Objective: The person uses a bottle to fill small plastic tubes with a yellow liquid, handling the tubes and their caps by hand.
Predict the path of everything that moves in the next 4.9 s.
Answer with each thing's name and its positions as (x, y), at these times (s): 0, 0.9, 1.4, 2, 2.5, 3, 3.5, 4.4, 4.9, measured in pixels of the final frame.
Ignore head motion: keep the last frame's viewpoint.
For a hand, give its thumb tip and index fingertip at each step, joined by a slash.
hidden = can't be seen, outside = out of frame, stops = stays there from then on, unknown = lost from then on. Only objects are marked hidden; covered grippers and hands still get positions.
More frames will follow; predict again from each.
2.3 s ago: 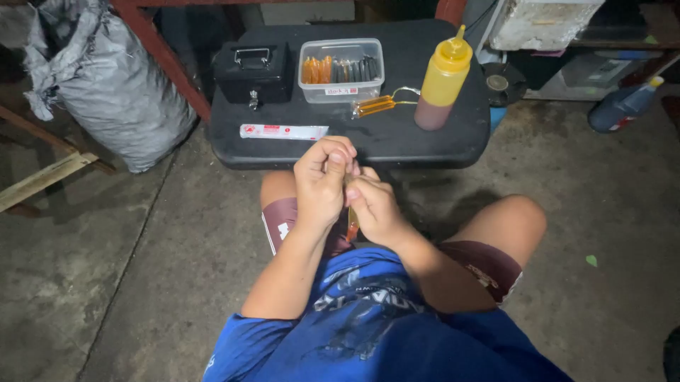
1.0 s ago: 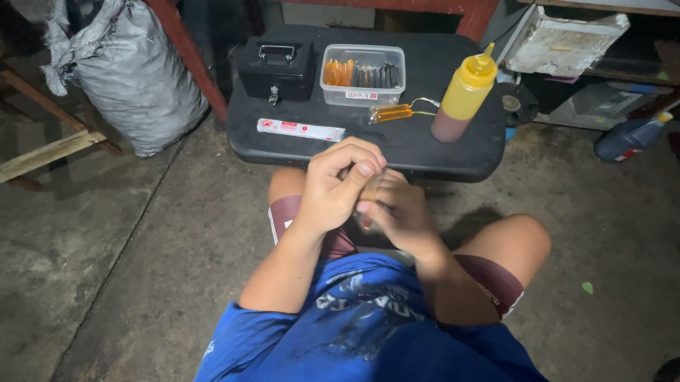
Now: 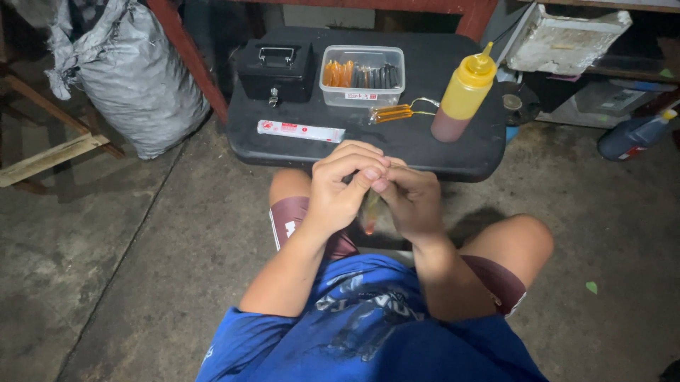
clear plastic tube with orange-yellow liquid: (371, 207) (368, 216) (368, 213) (362, 209) (357, 203) (362, 210) (357, 198) (344, 193) (343, 194)
left hand: (378, 164)/(384, 173) (379, 168)/(378, 188) (372, 162)/(372, 184) (360, 156)/(364, 176) (324, 132)/(356, 141) (372, 159)/(373, 179) (352, 143)/(359, 165) (334, 140)/(346, 162) (334, 150)/(348, 170)
right hand: (374, 179)/(372, 180) (363, 192)/(378, 198) (359, 191)/(371, 196) (349, 196)/(361, 203) (360, 188)/(359, 200) (358, 186)/(363, 196) (354, 190)/(359, 201) (346, 193)/(346, 198) (349, 198)/(345, 197)

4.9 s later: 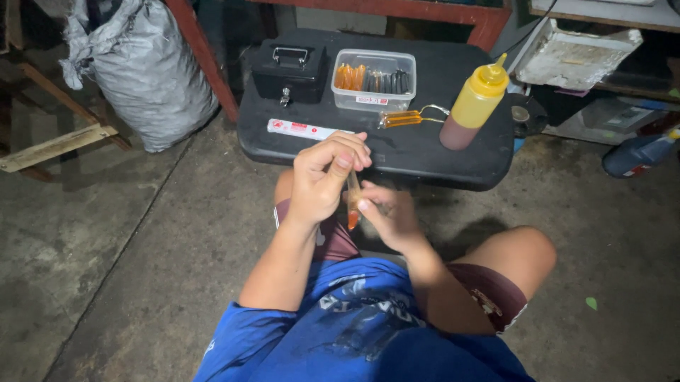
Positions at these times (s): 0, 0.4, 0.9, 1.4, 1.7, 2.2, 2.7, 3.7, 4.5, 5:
clear plastic tube with orange-yellow liquid: (354, 196) (366, 214) (360, 224) (356, 233) (350, 226) (338, 214) (323, 198) hidden (342, 207) (339, 203)
left hand: (350, 152)/(362, 172) (379, 168)/(390, 175) (386, 176)/(391, 182) (380, 176)/(393, 166) (377, 175)/(386, 166) (341, 163)/(346, 178) (306, 151)/(318, 175) (366, 212)/(372, 224) (322, 173)/(339, 196) (318, 164)/(337, 186)
right hand: (358, 201)/(354, 199) (380, 181)/(371, 181) (389, 187)/(391, 180) (372, 166)/(375, 163) (370, 173)/(393, 199) (340, 195)/(336, 206) (332, 219)/(326, 229) (364, 213)/(362, 233) (345, 219)/(340, 226) (345, 221)/(339, 229)

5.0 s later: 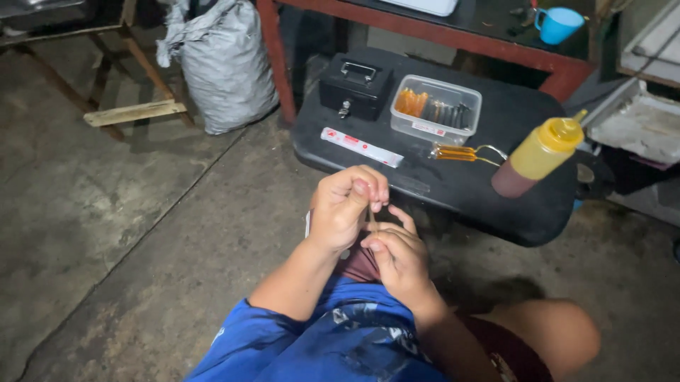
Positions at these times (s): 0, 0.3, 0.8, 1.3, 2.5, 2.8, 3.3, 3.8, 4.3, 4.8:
clear plastic tube with orange-yellow liquid: (372, 221) (370, 224) (369, 226) hidden hidden hidden hidden (380, 227) (472, 196) (485, 207)
left hand: (361, 179)/(374, 204) (357, 175)/(372, 199) (358, 182)/(373, 207) (430, 228)/(441, 231) (414, 236)/(423, 241) (406, 229)/(419, 238) (368, 186)/(388, 194) (382, 160)/(393, 163) (418, 214)/(437, 239) (442, 233)/(443, 219)
right hand: (374, 239)/(366, 245) (373, 241)/(366, 249) (371, 246)/(364, 250) (426, 244)/(419, 252) (431, 236)/(427, 219) (414, 225)/(408, 222) (380, 241)/(375, 233) (375, 246)/(363, 245) (473, 201)/(452, 207) (486, 205)/(465, 208)

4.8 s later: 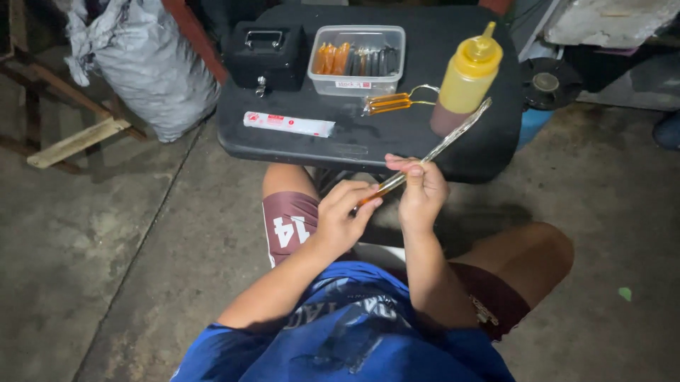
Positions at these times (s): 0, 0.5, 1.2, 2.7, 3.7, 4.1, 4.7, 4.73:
clear plastic tube with orange-yellow liquid: (419, 164) (431, 163) (434, 166) (409, 154) (388, 174) (374, 164) (366, 200) (366, 200)
left hand: (382, 202)/(379, 188) (377, 196)/(388, 191) (372, 190)/(381, 187) (394, 180)/(398, 166) (377, 179)/(382, 178) (365, 175)/(367, 180) (358, 204)/(358, 198) (358, 206)/(357, 198)
right hand: (416, 164)/(399, 171) (425, 165)/(408, 174) (427, 169)/(409, 180) (404, 171)/(403, 172) (390, 177)/(392, 183) (387, 191)/(387, 196) (376, 203)/(371, 199) (375, 202)/(370, 199)

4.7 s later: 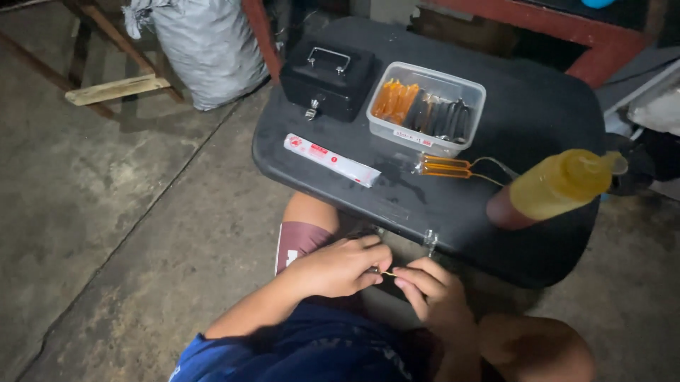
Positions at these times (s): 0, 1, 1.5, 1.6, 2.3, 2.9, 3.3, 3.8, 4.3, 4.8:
clear plastic tube with orange-yellow liquid: (389, 274) (399, 268) (403, 267) (397, 265) (410, 282) (394, 242) (396, 265) (407, 266) (395, 265) (407, 267)
left hand: (379, 278)/(381, 270) (391, 271)/(393, 266) (397, 266)/(400, 266) (396, 270)/(396, 262) (389, 289)/(402, 288) (391, 262)/(389, 266) (398, 270)/(386, 268) (401, 267)/(397, 270) (396, 269)/(393, 270) (400, 278)/(408, 260)
right hand: (398, 279)/(393, 272) (410, 273)/(405, 275) (409, 272)/(405, 273) (406, 272)/(402, 273) (426, 277)/(425, 273) (410, 273)/(411, 260) (399, 270)/(399, 263) (409, 267)/(423, 264) (399, 271)/(396, 259) (417, 272)/(408, 241)

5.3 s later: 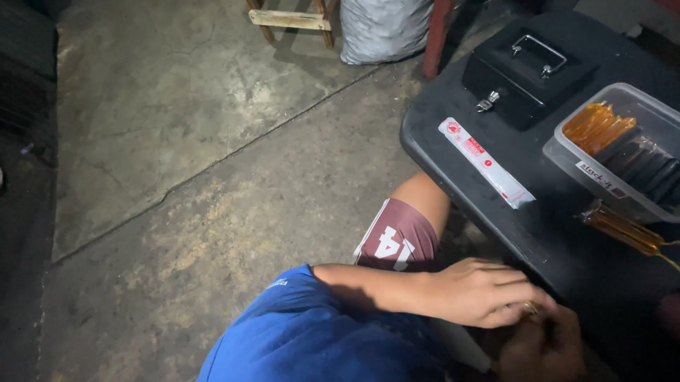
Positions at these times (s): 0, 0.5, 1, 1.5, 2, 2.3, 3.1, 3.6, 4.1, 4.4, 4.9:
clear plastic tube with orange-yellow liquid: (530, 309) (528, 310) (498, 289) (520, 291) (530, 315) (545, 332) (545, 331) (549, 316) (565, 317) (605, 265) (642, 249)
left hand: (523, 308)/(537, 301) (518, 312)/(527, 317) (511, 287)/(510, 292) (517, 294)/(510, 297) (513, 304)/(518, 313) (529, 333)/(531, 344) (521, 322)/(518, 334) (562, 326)/(540, 328) (542, 308)/(574, 310) (576, 268)/(588, 261) (628, 248)/(663, 233)
right hand: (531, 313)/(533, 298) (545, 309)/(551, 294) (523, 304)/(528, 291) (525, 304)/(514, 323) (561, 322)/(553, 338) (570, 332)/(557, 344) (600, 352)/(580, 357) (558, 319)/(545, 314) (601, 328)/(560, 325) (613, 347)/(641, 327) outside/(678, 372)

